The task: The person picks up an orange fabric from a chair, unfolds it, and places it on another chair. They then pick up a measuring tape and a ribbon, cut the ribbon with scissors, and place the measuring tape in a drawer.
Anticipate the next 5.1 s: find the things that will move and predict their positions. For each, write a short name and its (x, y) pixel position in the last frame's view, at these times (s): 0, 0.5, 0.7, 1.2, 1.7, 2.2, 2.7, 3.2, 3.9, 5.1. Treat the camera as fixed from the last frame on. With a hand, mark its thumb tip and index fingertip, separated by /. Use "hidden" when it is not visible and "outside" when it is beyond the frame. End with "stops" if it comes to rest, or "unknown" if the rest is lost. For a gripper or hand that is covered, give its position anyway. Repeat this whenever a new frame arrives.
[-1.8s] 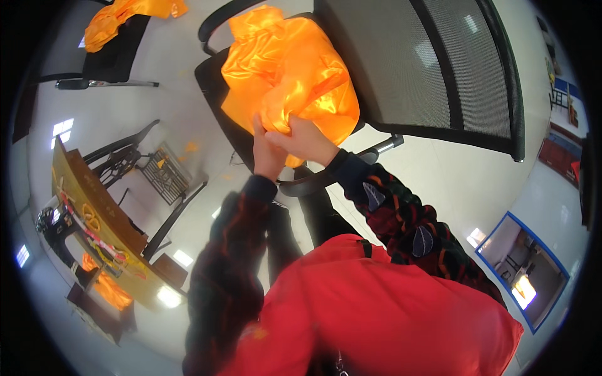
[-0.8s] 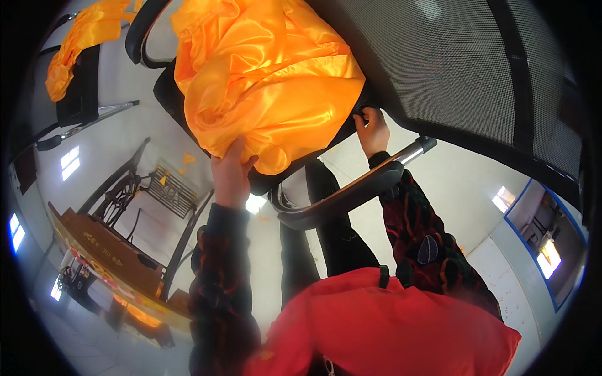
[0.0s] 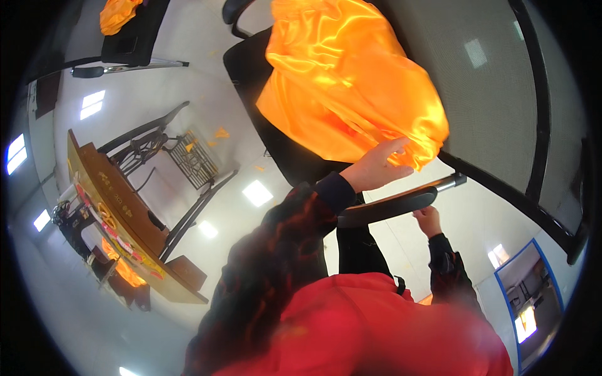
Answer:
folded orange satin fabric: (350, 85) (252, 152) stops
purple-framed eyeglasses: (267, 153) (267, 153) (267, 153) (267, 153) (267, 153) (267, 153) (271, 146) (243, 178) (163, 298) (166, 285)
left hand: (407, 168)/(408, 146) (241, 81)/(234, 77) (244, 85)/(241, 84) (275, 122)/(271, 119) (239, 199)/(241, 200) (268, 178)/(264, 179) (269, 155)/(267, 155) (257, 189)/(259, 189) (193, 299)/(191, 292) (191, 299)/(196, 297)
right hand: (413, 211)/(417, 214) (415, 220)/(416, 217) (404, 226)/(402, 222) (390, 228)/(387, 218) (341, 232)/(340, 227) (335, 216)/(332, 208) (337, 209)/(335, 203) (316, 217)/(317, 213) (180, 274)/(190, 277) (199, 301)/(198, 295)

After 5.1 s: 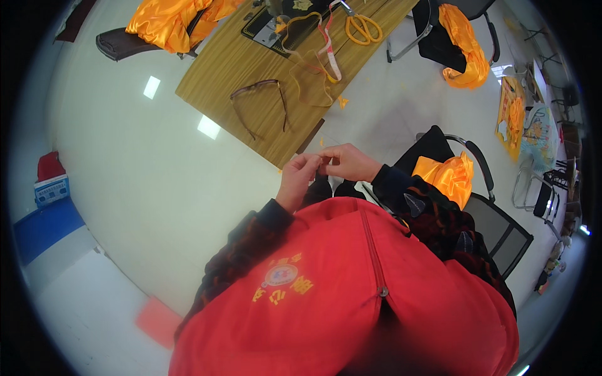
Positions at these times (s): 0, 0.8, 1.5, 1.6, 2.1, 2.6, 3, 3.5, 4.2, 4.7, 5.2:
left hand: (317, 157)/(321, 163) (335, 156)/(334, 145) (360, 159)/(363, 162) (360, 161)/(366, 164) (336, 156)/(334, 152) (352, 155)/(352, 152) (337, 156)/(333, 145) (330, 147)/(329, 141) (331, 136)/(316, 131) (337, 131)/(314, 120) (352, 108)/(337, 107)
right hand: (323, 170)/(317, 162) (361, 146)/(359, 150) (368, 166)/(367, 158) (370, 160)/(371, 155) (374, 155)/(372, 159) (390, 152)/(387, 144) (410, 162)/(409, 156) (421, 159)/(419, 154) (459, 109)/(454, 110) (460, 75)/(455, 77) (460, 73)/(463, 77)

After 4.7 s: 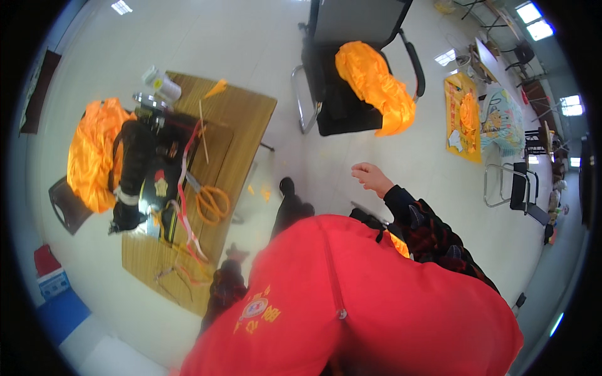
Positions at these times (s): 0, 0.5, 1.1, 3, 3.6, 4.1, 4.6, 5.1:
orange satin garment with waistband: (378, 86) (378, 86) (369, 83) hidden (524, 127) (527, 109) (512, 93) (490, 97)
left hand: (251, 253)/(232, 243) (255, 233)/(245, 230) (290, 233)/(283, 233) (389, 147)/(389, 140) (419, 130)/(417, 126) (511, 139)/(517, 119) (530, 101)/(525, 88) unknown
right hand: (353, 174)/(352, 172) (371, 141)/(379, 139) (368, 99)/(383, 83) unknown

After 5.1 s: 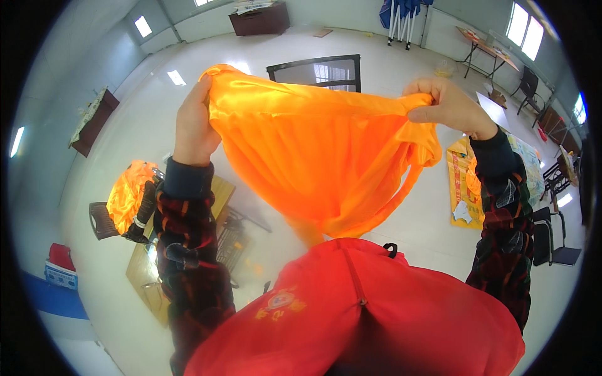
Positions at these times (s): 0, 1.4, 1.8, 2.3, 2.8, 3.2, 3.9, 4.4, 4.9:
orange satin garment with waistband: (322, 150) (256, 139) (254, 142) (254, 138) (264, 148) (268, 148) (219, 209) (283, 191) (299, 183)
left hand: (206, 76)/(229, 70) (101, 83)/(121, 69) (94, 77)/(113, 63) (84, 69)/(99, 58) (86, 80)/(97, 70) (93, 87)/(104, 79) (277, 188)/(279, 148) (323, 164)/(328, 143) (293, 172)/(312, 143)
right hand: (411, 116)/(407, 103) (360, 84)/(354, 96) (371, 144)/(372, 142) (366, 111)/(354, 117) (389, 167)/(384, 162) (391, 140)/(388, 138) (349, 156)/(343, 141) (316, 133)/(311, 119) (339, 130)/(326, 106)

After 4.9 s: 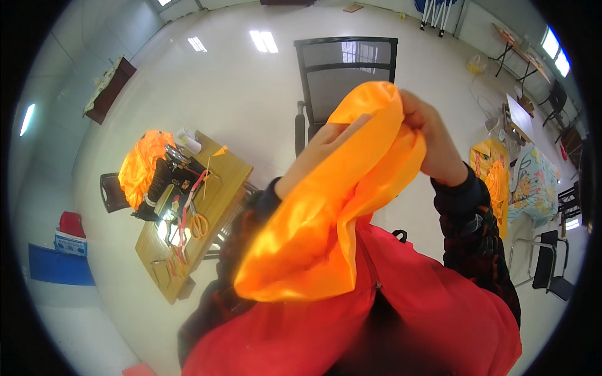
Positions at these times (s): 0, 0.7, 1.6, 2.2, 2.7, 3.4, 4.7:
orange satin garment with waistband: (329, 197) (384, 129) (374, 116) (330, 176) (324, 210) (335, 218) (287, 286)
left hand: (325, 189)/(347, 146) (335, 170)/(336, 128) (261, 85)/(249, 79) (280, 187)/(280, 184) (291, 207)/(295, 195) (325, 231)/(290, 194) unknown
right hand: (383, 142)/(371, 109) (426, 82)/(415, 75) (404, 27)/(387, 21) (345, 113)/(330, 114) (336, 200)/(328, 187) (339, 201)/(319, 185) (323, 227)/(306, 226)

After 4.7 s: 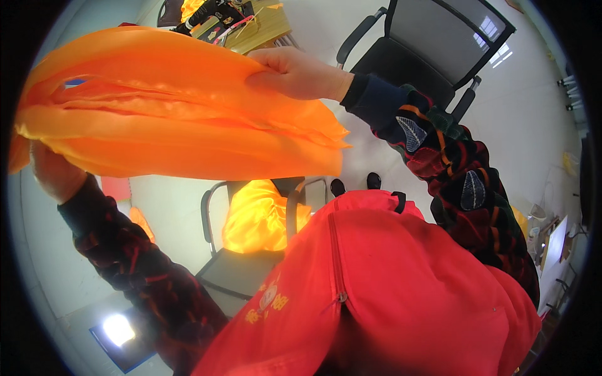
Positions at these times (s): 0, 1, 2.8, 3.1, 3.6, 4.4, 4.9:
orange satin garment with waistband: (174, 108) (167, 171) (123, 184) (142, 184) (311, 195) (292, 156) (224, 200)
right hand: (250, 84)/(242, 76) (315, 150)/(297, 129) (235, 152)/(222, 139) (260, 187)/(241, 180) (335, 174)/(307, 168) (323, 111)/(300, 109) (247, 149)/(241, 148)

